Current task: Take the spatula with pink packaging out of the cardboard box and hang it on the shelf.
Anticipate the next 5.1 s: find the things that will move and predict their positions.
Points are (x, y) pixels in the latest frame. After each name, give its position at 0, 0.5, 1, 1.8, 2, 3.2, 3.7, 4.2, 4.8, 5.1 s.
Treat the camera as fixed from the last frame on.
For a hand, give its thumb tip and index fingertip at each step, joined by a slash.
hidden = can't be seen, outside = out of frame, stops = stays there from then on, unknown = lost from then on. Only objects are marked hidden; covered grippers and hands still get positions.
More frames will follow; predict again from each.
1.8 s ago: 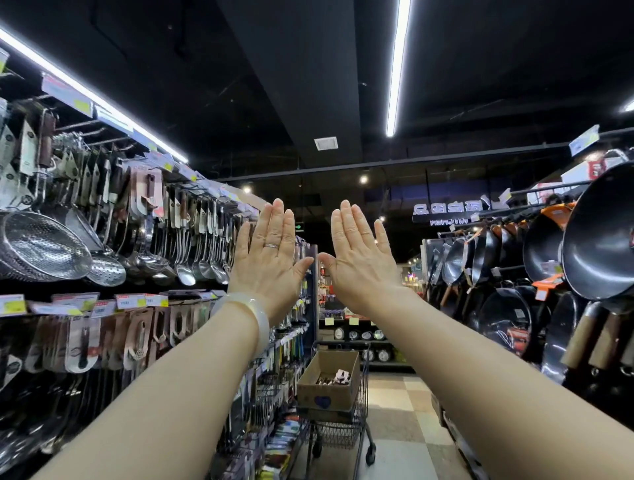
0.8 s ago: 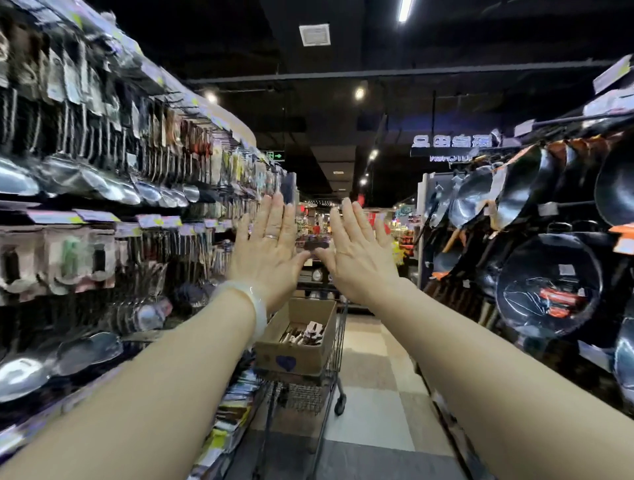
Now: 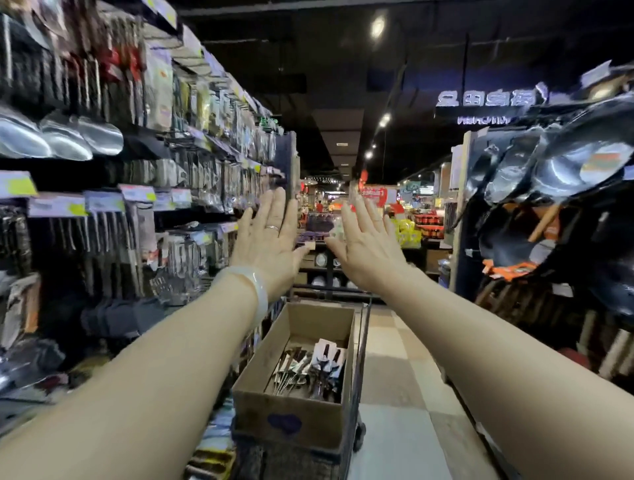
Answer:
black spatula with pink card: (319, 381) (319, 381) (319, 381) (321, 374) (320, 375) (296, 349) (292, 353) (294, 332) (256, 299) (220, 297)
black spatula with pink card: hidden hidden hidden hidden hidden (318, 377) (318, 373) (317, 339) (281, 300) (243, 294)
left hand: (309, 237)/(293, 189) (302, 266)/(294, 243) (310, 317)/(307, 302) (308, 377)/(306, 371) (309, 369)/(307, 371) (296, 354)/(301, 347) (292, 360)/(296, 351) (294, 336)/(297, 332) (257, 305)/(261, 302) (221, 305)/(227, 301)
right hand: (327, 232)/(344, 198) (308, 258)/(315, 243) (311, 307)/(320, 298) (316, 378)/(320, 373) (316, 379)/(322, 372) (311, 372)/(325, 375) (315, 377)/(317, 375) (314, 343)/(314, 338) (280, 307)/(278, 302) (242, 301)/(240, 299)

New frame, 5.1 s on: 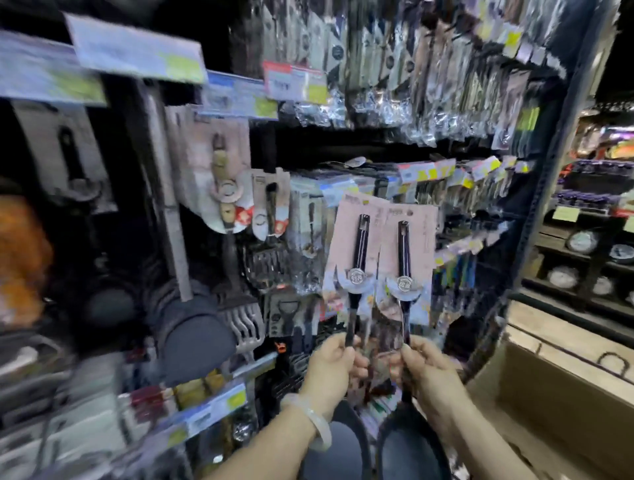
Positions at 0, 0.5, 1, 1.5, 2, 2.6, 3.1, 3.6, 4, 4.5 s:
black spatula with pink card: (351, 332) (151, 401) outside outside outside outside outside (52, 346) (61, 301) (78, 279)
black spatula with pink card: (406, 335) (192, 399) outside outside outside (29, 250) outside outside outside hidden
left hand: (349, 349)/(361, 348) (162, 427)/(170, 424) outside outside outside outside (20, 423)/(35, 409) (84, 376)/(96, 364) (89, 330)/(110, 316) (102, 308)/(116, 297)
right hand: (399, 349)/(396, 346) (235, 400)/(228, 398) (94, 383)/(74, 389) (96, 302)/(76, 301) (103, 309)/(82, 308) (105, 273)/(96, 270) (43, 227)/(53, 234) (40, 280)/(54, 257) (45, 222)/(65, 212) (55, 206)/(76, 208)

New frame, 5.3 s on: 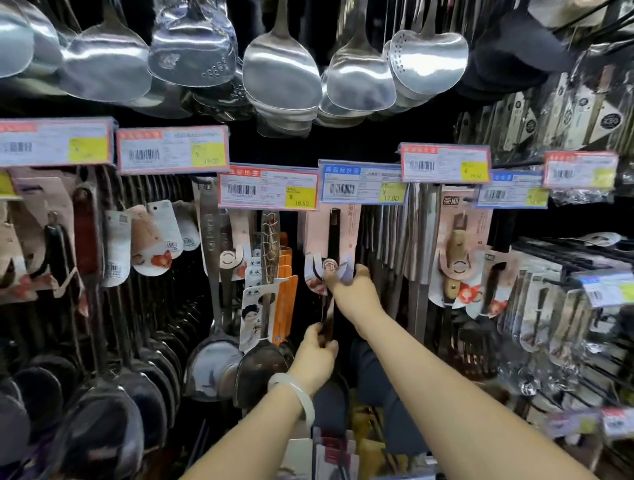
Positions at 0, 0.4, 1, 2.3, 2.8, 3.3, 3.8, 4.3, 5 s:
left hand: (335, 340)/(323, 321) (339, 411)/(329, 360) outside outside outside outside outside outside outside
right hand: (327, 268)/(344, 270) (344, 417)/(342, 365) outside unknown

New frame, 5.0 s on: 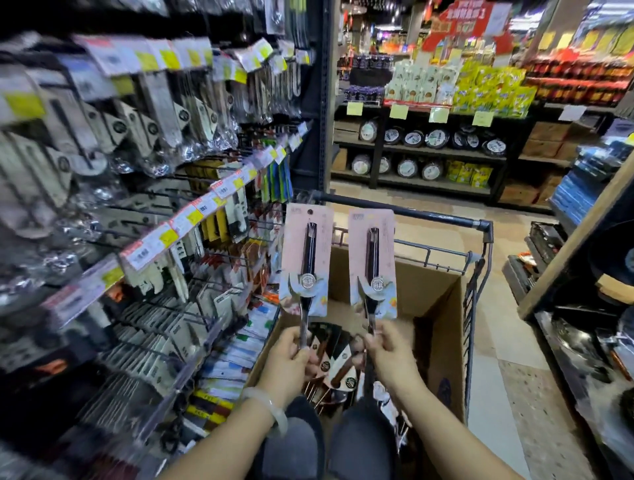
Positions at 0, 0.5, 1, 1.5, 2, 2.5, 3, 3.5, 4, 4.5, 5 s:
black spatula with pink card: (303, 327) (152, 303) outside hidden hidden hidden hidden hidden hidden hidden hidden
black spatula with pink card: (371, 329) (232, 296) outside hidden hidden hidden hidden hidden hidden hidden hidden
left hand: (305, 350)/(313, 338) (164, 331)/(167, 310) outside unknown
right hand: (367, 336)/(362, 331) (241, 294)/(234, 291) outside unknown

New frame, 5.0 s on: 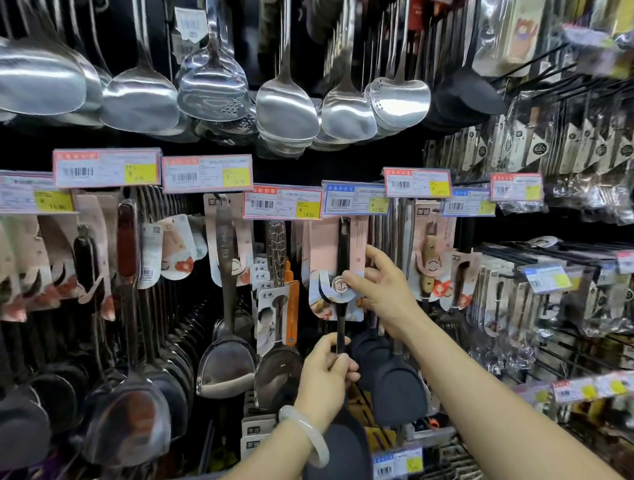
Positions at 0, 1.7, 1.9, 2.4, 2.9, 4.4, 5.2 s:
black spatula with pink card: (341, 329) (338, 317) (333, 312) (321, 300) (322, 296) hidden hidden
left hand: (344, 351)/(353, 340) (343, 335)/(348, 324) (338, 327)/(343, 317) (322, 314)/(326, 307) (323, 313)/(319, 301) outside outside
right hand: (341, 273)/(350, 243) (324, 276)/(344, 232) (325, 273)/(337, 230) unknown

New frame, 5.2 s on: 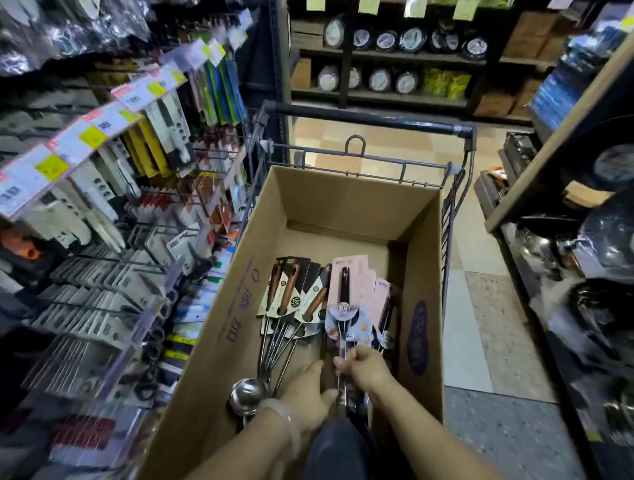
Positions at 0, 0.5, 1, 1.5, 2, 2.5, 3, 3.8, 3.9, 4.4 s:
black spatula with pink card: (343, 351) (306, 327) (303, 337) (308, 323) (229, 281) outside hidden hidden hidden hidden
black spatula with pink card: hidden (352, 364) (353, 363) (349, 344) (290, 271) outside hidden hidden hidden hidden
left hand: (333, 384)/(329, 359) (305, 350)/(317, 337) (299, 360)/(311, 347) (304, 343)/(316, 330) (233, 304)/(242, 292) outside unknown
right hand: (336, 365)/(350, 365) (326, 323)/(327, 336) (343, 371)/(356, 371) (346, 355)/(346, 357) (289, 281)/(281, 283) outside unknown

